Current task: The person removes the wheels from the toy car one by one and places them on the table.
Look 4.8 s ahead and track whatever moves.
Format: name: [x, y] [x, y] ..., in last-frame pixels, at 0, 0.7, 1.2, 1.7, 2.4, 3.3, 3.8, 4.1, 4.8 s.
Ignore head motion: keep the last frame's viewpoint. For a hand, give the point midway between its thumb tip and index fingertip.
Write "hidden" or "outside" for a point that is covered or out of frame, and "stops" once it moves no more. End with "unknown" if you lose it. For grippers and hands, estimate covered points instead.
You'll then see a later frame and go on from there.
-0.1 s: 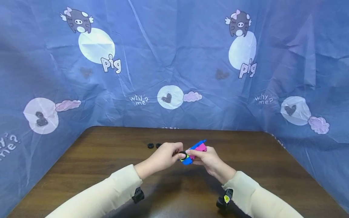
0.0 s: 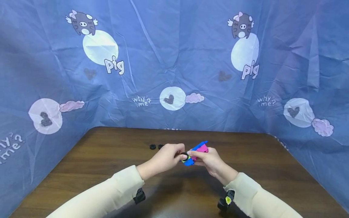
black toy wheel: [185, 156] [185, 155] [187, 155] [177, 145] [151, 142] [144, 142] [144, 146] stops
left hand: [182, 154] [183, 153] [183, 153] [175, 144] [150, 141] [144, 141] [142, 145] stops
right hand: [187, 149] [188, 148] [190, 149] [189, 149] [189, 151] [190, 152] [190, 154] stops

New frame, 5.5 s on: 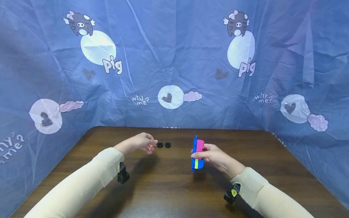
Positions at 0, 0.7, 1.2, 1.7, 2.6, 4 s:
blue and pink toy car: [197, 153] [192, 152] [191, 150] [189, 144] [190, 139] [192, 145]
left hand: [156, 142] [180, 139] [184, 139] [178, 136] [181, 136] [178, 137]
right hand: [190, 151] [185, 150] [185, 149] [190, 141] [194, 135] [199, 136]

